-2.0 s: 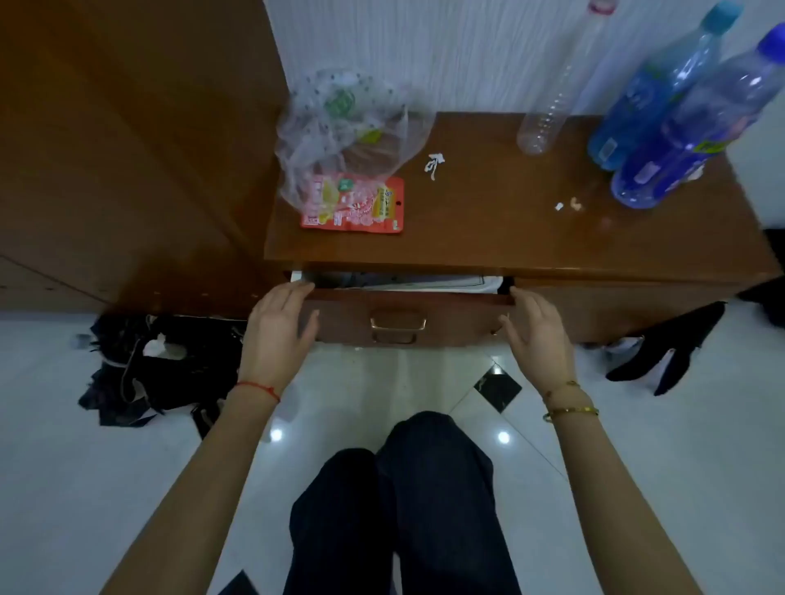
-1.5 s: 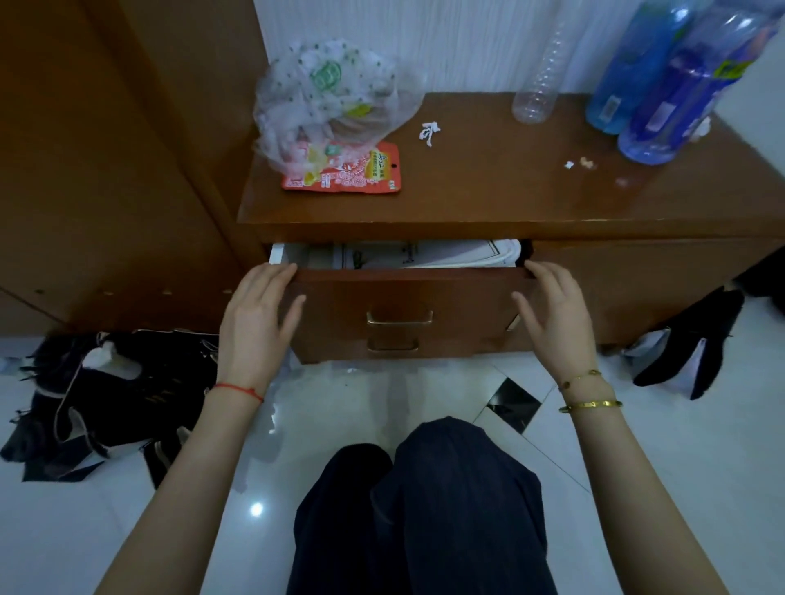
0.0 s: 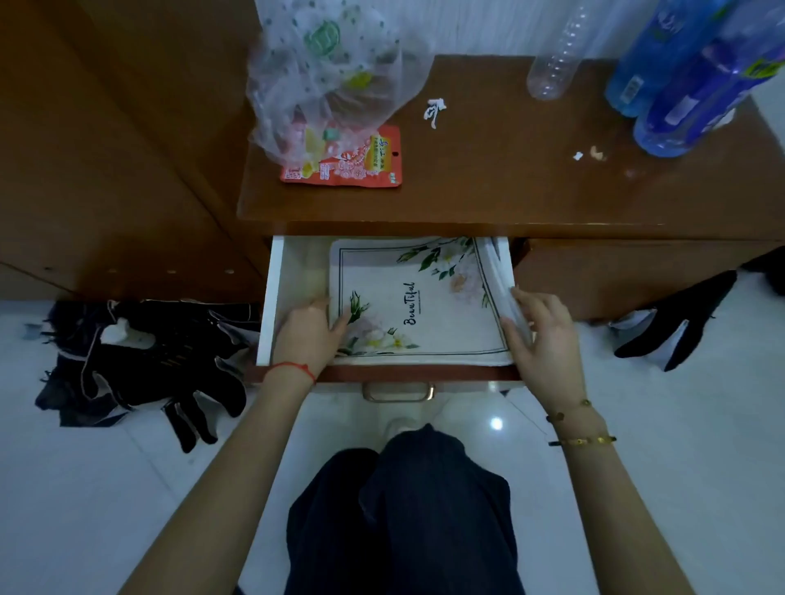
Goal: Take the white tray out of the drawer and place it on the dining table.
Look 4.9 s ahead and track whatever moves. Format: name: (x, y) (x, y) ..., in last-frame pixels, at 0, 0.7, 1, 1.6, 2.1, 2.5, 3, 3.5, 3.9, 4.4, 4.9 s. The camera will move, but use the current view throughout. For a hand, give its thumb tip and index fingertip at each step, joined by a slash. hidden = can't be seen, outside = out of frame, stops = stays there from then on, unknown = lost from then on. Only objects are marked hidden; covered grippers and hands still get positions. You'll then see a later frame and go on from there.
white floral tray with "Beautiful" lettering: (420, 302) (418, 301) (420, 320) hidden hidden hidden hidden hidden hidden hidden hidden
left hand: (346, 311)/(329, 312) (339, 337)/(336, 326) (327, 364)/(317, 338) unknown
right hand: (507, 318)/(516, 290) (524, 333)/(526, 311) (558, 367)/(550, 340) unknown

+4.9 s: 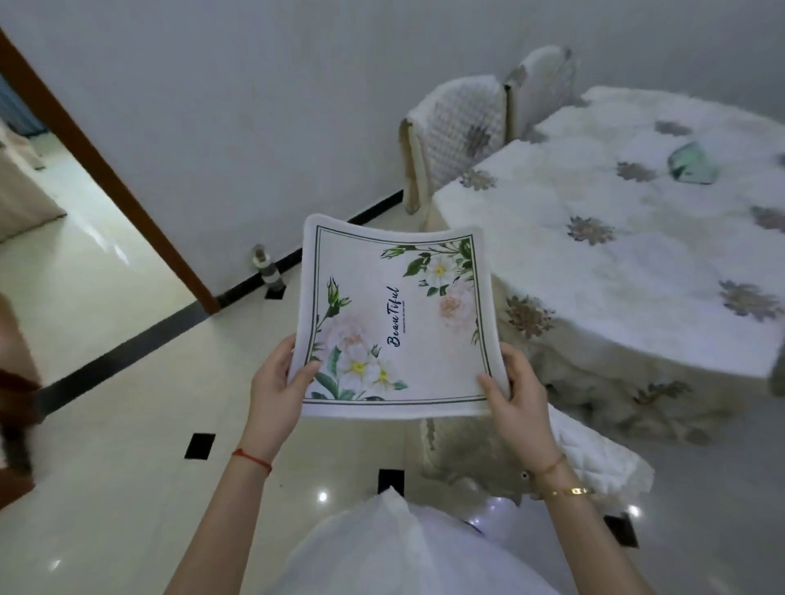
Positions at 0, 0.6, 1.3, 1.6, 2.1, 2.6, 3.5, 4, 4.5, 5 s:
white floral tray with "Beautiful" lettering: (395, 318) (534, 257) (575, 253) (572, 264) (571, 265) (566, 280) (568, 273) stops
left hand: (319, 363)/(317, 334) (467, 254)/(473, 237) (523, 237)/(522, 227) (521, 246)/(523, 239) (528, 235)/(530, 221) (577, 236)/(585, 226) (549, 246)/(555, 232) (537, 269)/(544, 253) (511, 262)/(519, 244) (536, 251)/(536, 233)
right hand: (481, 376)/(487, 346) (586, 315)/(603, 294) (607, 291)/(622, 285) (603, 303)/(619, 302) (613, 288)/(631, 285) (592, 243)/(603, 234) (604, 270)/(622, 263) (567, 287)/(588, 276) (607, 308)/(627, 300) (600, 284)/(618, 276)

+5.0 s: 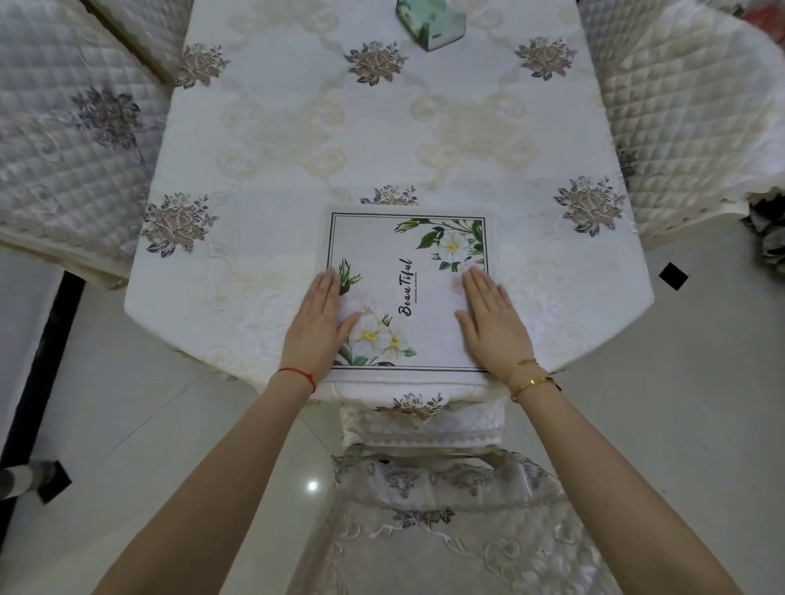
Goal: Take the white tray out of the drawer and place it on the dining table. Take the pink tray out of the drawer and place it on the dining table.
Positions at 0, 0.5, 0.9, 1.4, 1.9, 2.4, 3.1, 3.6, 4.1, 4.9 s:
left hand: (356, 313)/(332, 275) (384, 250)/(376, 215) (369, 249)/(351, 215) (372, 343)/(355, 301) (325, 390)/(315, 351) (356, 533)/(353, 493) outside outside outside outside
right hand: (461, 309)/(469, 275) (406, 243)/(405, 210) (446, 248)/(455, 216) (436, 344)/(453, 304) (498, 388)/(506, 353) (571, 528)/(568, 488) outside outside outside outside

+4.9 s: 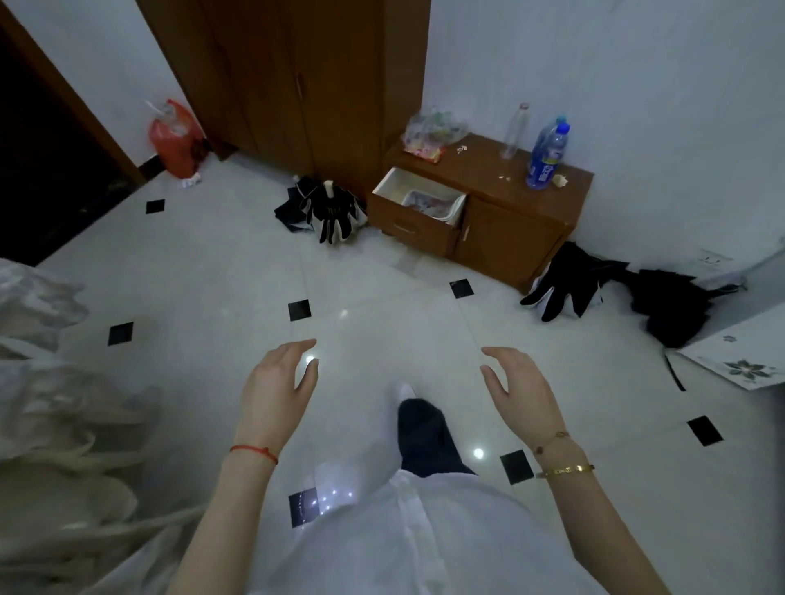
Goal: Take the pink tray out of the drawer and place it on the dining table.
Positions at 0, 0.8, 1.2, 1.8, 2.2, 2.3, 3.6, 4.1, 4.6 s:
pink rose-patterned tray: (428, 204) (428, 204) (428, 204) (428, 204) (425, 204) (425, 209) (428, 164) (458, 112) (494, 119)
left hand: (311, 364)/(310, 347) (328, 124)/(330, 117) (364, 76)/(369, 71) (400, 145)/(403, 146) (399, 196)/(399, 197) (398, 204)/(397, 205) (397, 155)/(399, 152) (421, 94)/(427, 89) (466, 90)/(479, 84)
right hand: (486, 370)/(486, 354) (430, 138)/(431, 135) (445, 109)/(448, 109) (457, 164)/(461, 164) (448, 202)/(454, 202) (447, 205)/(455, 204) (456, 179)/(462, 171) (472, 136)/(480, 132) (476, 142)/(487, 148)

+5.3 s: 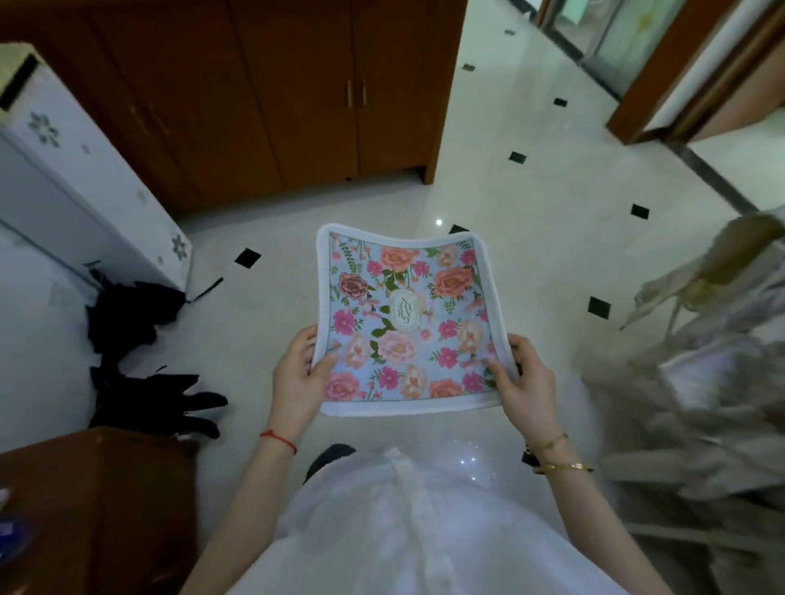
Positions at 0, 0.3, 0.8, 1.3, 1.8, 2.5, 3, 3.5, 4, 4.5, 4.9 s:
pink rose-patterned tray: (406, 320) (463, 258) (559, 134) (679, 103) (769, 92) outside outside outside outside outside outside
left hand: (336, 356)/(329, 330) (403, 271)/(402, 249) (506, 127)/(512, 112) (634, 89)/(644, 78) (731, 74)/(738, 68) outside outside outside outside outside outside
right hand: (487, 356)/(496, 341) (522, 302)/(532, 293) (594, 176)/(606, 174) (707, 137)/(716, 138) outside outside outside outside outside outside outside

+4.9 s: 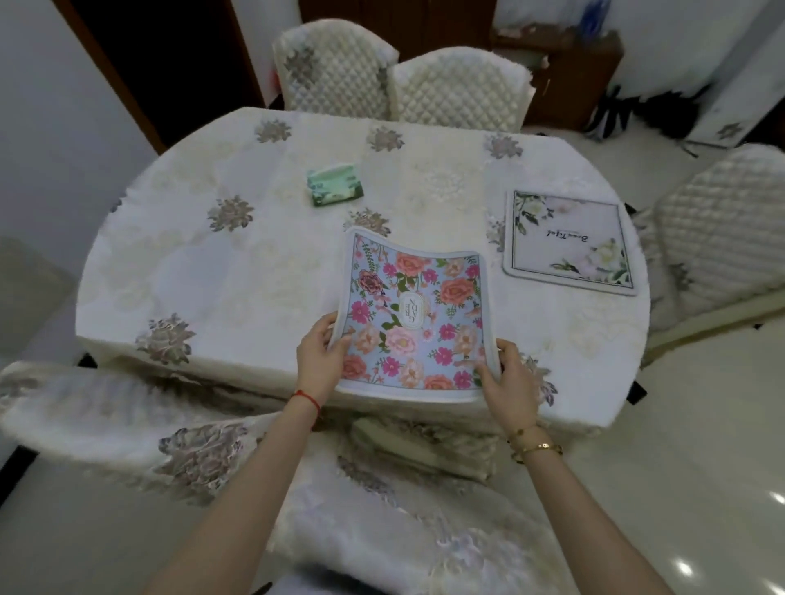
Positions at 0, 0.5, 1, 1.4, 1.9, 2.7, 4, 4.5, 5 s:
left hand: (349, 333)/(347, 317) (365, 321)/(359, 309) (365, 325)/(355, 303) (369, 298)/(365, 278) (407, 273)/(405, 256) (397, 305)/(395, 280) (380, 336)/(378, 309) (372, 329)/(366, 302) (409, 276)/(409, 256)
right hand: (476, 360)/(490, 345) (471, 350)/(486, 340) (467, 353)/(484, 353) (468, 317)/(476, 305) (419, 279)/(427, 260) (430, 311)/(439, 288) (440, 341)/(448, 317) (460, 343)/(469, 318) (411, 278)/(418, 258)

